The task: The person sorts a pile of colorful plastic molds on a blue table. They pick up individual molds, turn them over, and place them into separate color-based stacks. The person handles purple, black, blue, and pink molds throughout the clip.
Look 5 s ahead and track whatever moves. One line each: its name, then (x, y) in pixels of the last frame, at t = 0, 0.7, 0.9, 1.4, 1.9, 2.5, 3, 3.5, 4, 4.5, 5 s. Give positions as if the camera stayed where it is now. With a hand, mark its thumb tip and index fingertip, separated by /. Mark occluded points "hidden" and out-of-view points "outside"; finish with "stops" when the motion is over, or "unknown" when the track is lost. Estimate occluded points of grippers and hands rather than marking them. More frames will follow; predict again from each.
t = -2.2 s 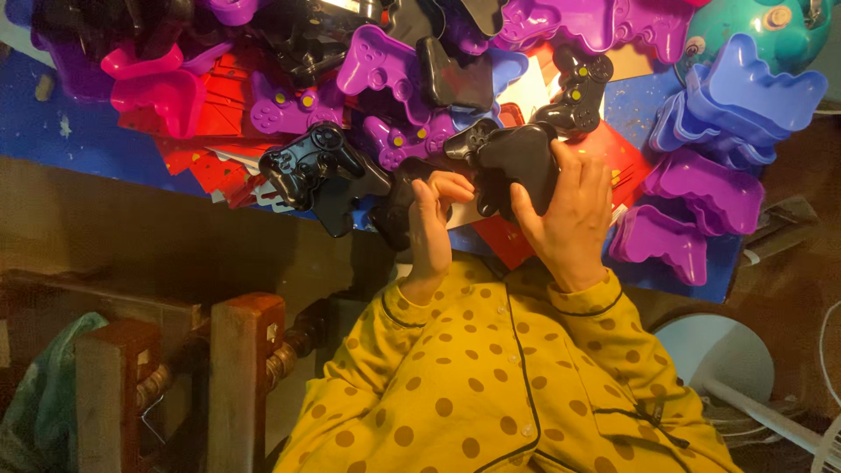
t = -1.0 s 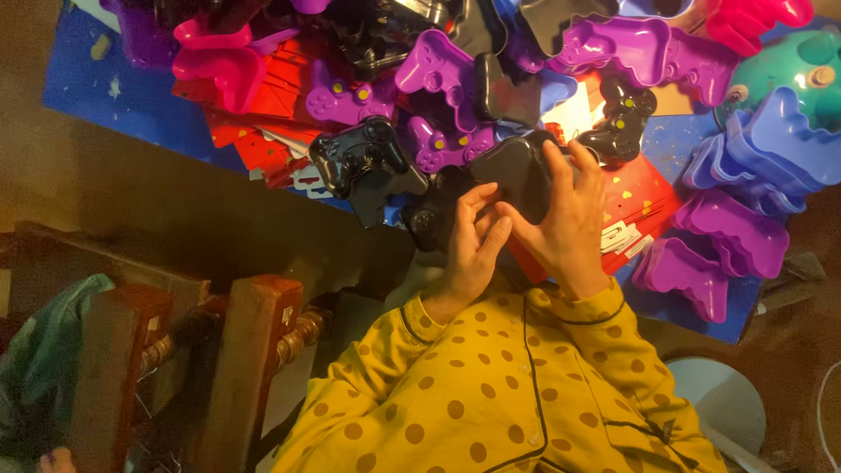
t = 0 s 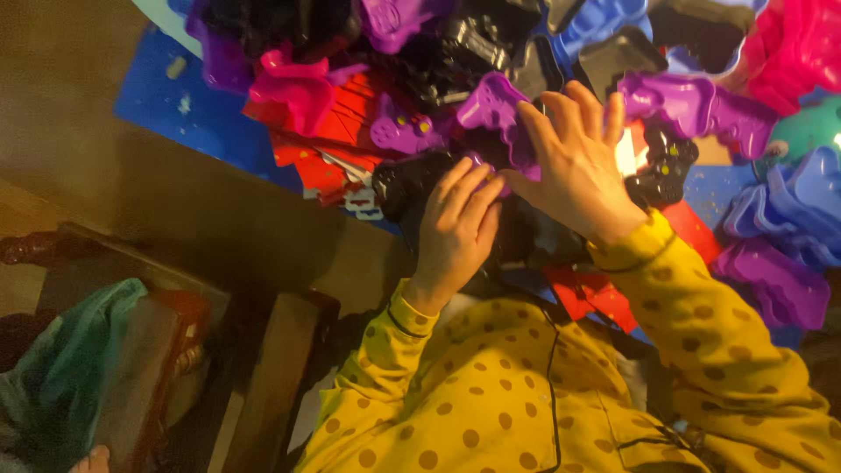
purple controller mold: (499, 118) (513, 94) (471, 173) (453, 244) (455, 234) (463, 234) (457, 217) (410, 228) (416, 223) (408, 215) (405, 202)
purple controller mold with yellow buttons: (501, 182) (501, 182) (501, 182) (501, 182) (509, 162) (519, 136) (489, 196) (432, 208) (436, 203) (432, 198) (427, 187)
purple controller mold with yellow buttons: (410, 130) (410, 130) (410, 130) (410, 130) (410, 130) (410, 130) (410, 130) (410, 130) (413, 126) (415, 127) (470, 125)
left hand: (494, 206)/(498, 179) (501, 184)/(464, 121) (523, 207)/(462, 126) (485, 252)/(442, 201) (490, 245)/(448, 200) (494, 244)/(455, 197) (506, 236)/(465, 176) (457, 228)/(447, 201) (460, 220)/(450, 197) (454, 214)/(444, 189) (452, 200)/(442, 177)
right hand: (509, 181)/(527, 107) (513, 131)/(535, 29) (502, 213)/(488, 127) (481, 201)/(476, 153) (480, 186)/(475, 143) (533, 129)/(544, 103) (513, 156)/(499, 152) (465, 150)/(449, 128) (477, 142)/(458, 117) (475, 139)/(451, 112) (541, 132)/(503, 106)

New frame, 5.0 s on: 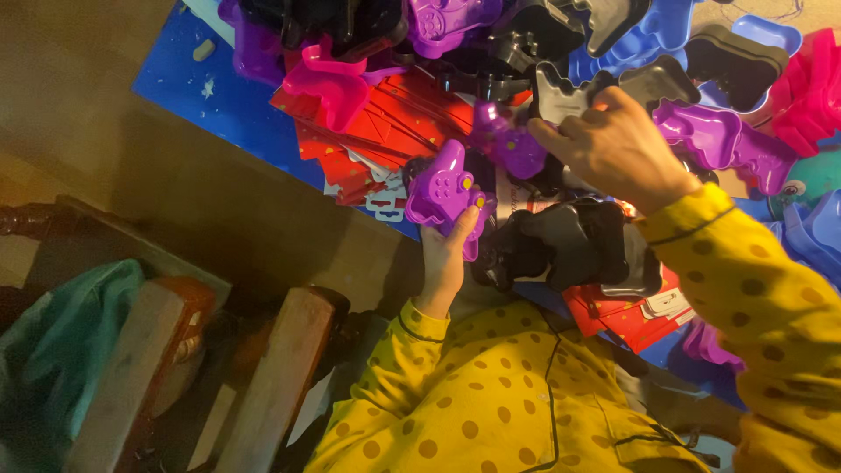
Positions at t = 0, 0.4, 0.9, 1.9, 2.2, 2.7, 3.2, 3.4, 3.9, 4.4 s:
purple controller mold: (424, 208) (417, 195) (422, 196) (433, 208) (436, 208) (495, 232) (519, 249) (529, 234) (588, 235) (662, 281)
purple controller mold with yellow buttons: (449, 194) (445, 184) (444, 199) (453, 207) (456, 210) (511, 236) (538, 250) (556, 231) (617, 230) (703, 281)
purple controller mold with yellow buttons: (507, 139) (527, 143) (471, 182) (469, 199) (474, 199) (524, 214) (558, 246) (581, 230) (645, 232) (733, 288)
purple controller mold with yellow buttons: (451, 21) (451, 21) (451, 21) (515, 87) (535, 108) (562, 227) (580, 241) (608, 228) (669, 235) (750, 295)
left hand: (471, 209)/(462, 185) (456, 201)/(452, 178) (434, 208)/(466, 180) (440, 219)/(482, 200) (447, 217)/(490, 198) (485, 213)/(538, 213) (521, 239)/(551, 214) (550, 244)/(568, 214) (617, 267)/(609, 213) (670, 315)/(673, 253)
right hand: (569, 151)/(534, 122) (581, 179)/(571, 142) (534, 214)/(529, 174) unknown

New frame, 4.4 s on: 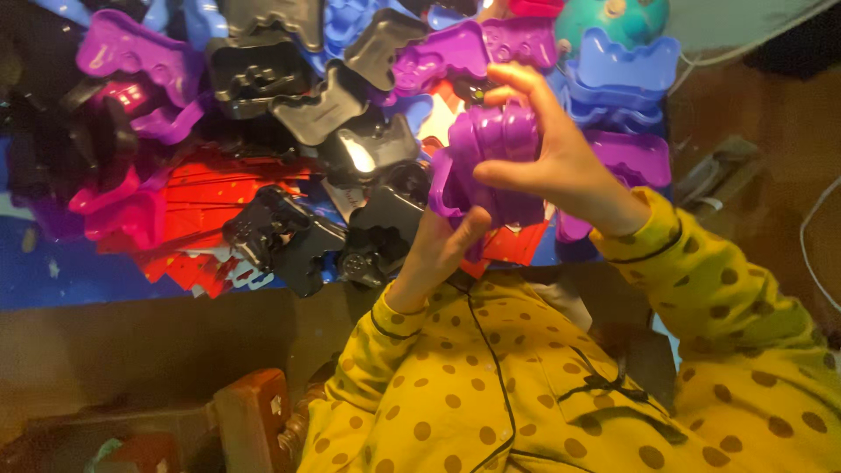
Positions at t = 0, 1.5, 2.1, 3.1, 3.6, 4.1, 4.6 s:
purple controller mold: (453, 187) (549, 171) (543, 162) stops
purple controller mold with yellow buttons: (473, 168) (574, 177) (574, 177) (551, 182) (551, 182) hidden hidden
purple controller mold with yellow buttons: (494, 160) (589, 177) (590, 168) (569, 196) (569, 196) hidden hidden
purple controller mold with yellow buttons: (520, 155) (607, 171) (608, 160) (597, 212) hidden hidden hidden
left hand: (485, 209)/(476, 151) (565, 194)/(513, 132) (566, 185)/(530, 123) (468, 193)/(451, 130) (449, 184)/(430, 135) (414, 174)/(409, 144) (395, 181)/(390, 152)
right hand: (482, 174)/(491, 69) (573, 190)/(625, 118) (586, 170)/(626, 122) (490, 143)/(485, 105) unknown

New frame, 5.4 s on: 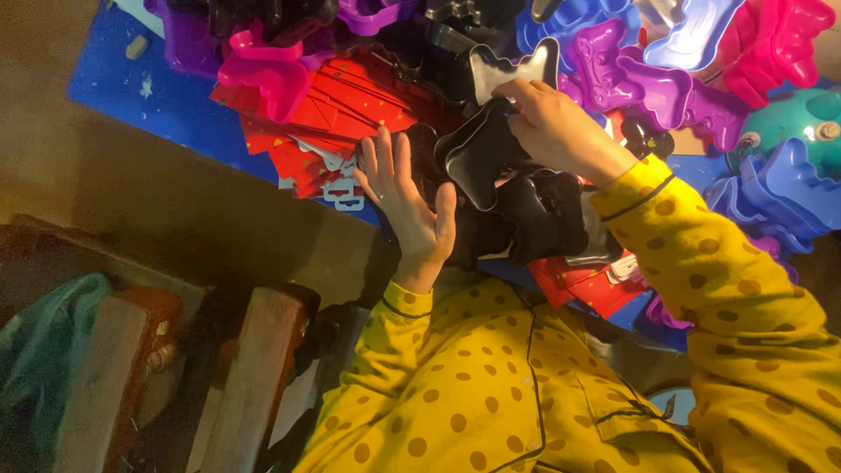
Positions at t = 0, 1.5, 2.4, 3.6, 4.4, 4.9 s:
black controller mold, hollow shell: (480, 151) (279, 96) stops
purple controller mold with yellow buttons: hidden hidden outside outside (322, 96) (331, 163)
left hand: (448, 187)/(399, 140) (419, 160)/(367, 125) (389, 44)/(360, 3) (404, 0)/outside (301, 153)/(334, 102) (306, 171)/(391, 129)
right hand: (515, 120)/(500, 88) (362, 33)/outside (400, 28)/outside (512, 11)/outside (355, 182)/(303, 140) (375, 210)/(360, 201)

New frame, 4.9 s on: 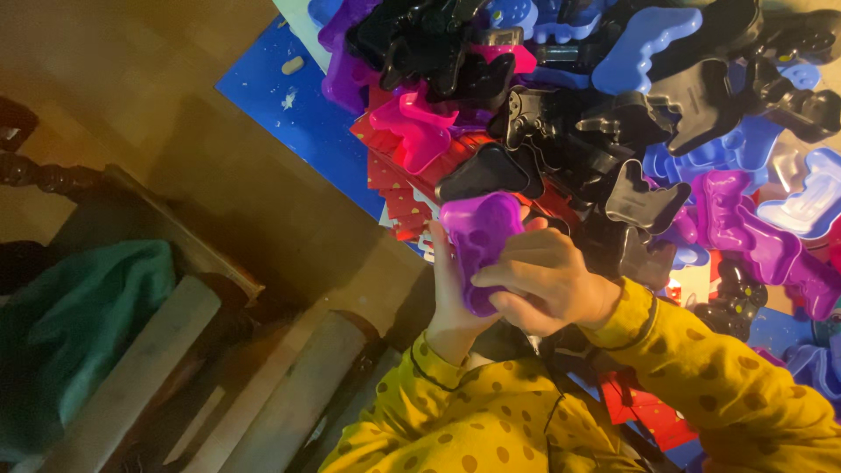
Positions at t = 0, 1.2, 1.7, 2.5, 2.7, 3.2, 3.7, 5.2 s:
purple controller mold with yellow buttons: (481, 247) (307, 134) (335, 145) (318, 156) (325, 156) (322, 154) (351, 150) (765, 280)
purple controller mold: (346, 79) hidden hidden (310, 121) (337, 130) (330, 129) (358, 140) (777, 281)
purple controller mold: (344, 24) (344, 24) (344, 24) (344, 24) (344, 24) (323, 25) (352, 120) (788, 279)
left hand: (421, 229)/(511, 216) (284, 102)/(297, 96) (325, 123)/(329, 120) (321, 137)/(299, 121) (316, 134)/(318, 119) (301, 127)/(321, 109) (328, 112)/(366, 89) (690, 401)/(710, 361)
right hand: (492, 292)/(482, 281) (325, 102)/(322, 84) (342, 97)/(335, 93) (300, 102)/(306, 109) (314, 70)/(312, 45) (326, 44)/(317, 30) (394, 162)/(378, 148) (734, 299)/(810, 240)

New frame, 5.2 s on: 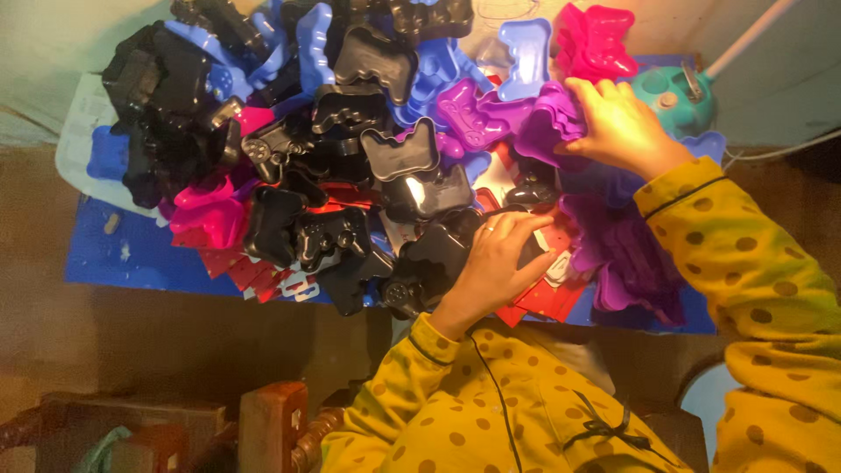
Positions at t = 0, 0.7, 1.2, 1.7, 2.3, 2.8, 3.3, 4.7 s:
black controller mold, hollow shell: (272, 223) (272, 223) (272, 188) (251, 193) (230, 217) stops
purple controller mold with yellow buttons: (552, 126) (522, 133) stops
purple controller mold: (559, 121) (518, 125) stops
purple controller mold: (565, 114) (518, 116) stops
purple controller mold: hidden hidden (228, 166) (228, 166) (228, 166) (228, 166) (241, 163) (210, 131)
left hand: (553, 258)/(547, 216) (424, 197)/(395, 162) (289, 210)/(260, 191) (296, 205)/(274, 189) (247, 153)/(199, 130) (250, 184)/(227, 166) (230, 192)/(232, 159) (211, 169)/(172, 156)
right hand: (555, 154)/(565, 74) (427, 188)/(397, 151) (322, 194)/(313, 176) (281, 371)/(259, 344) (290, 184)/(292, 173) (278, 178)/(261, 164) (279, 177)/(279, 160) (269, 122)/(257, 112)

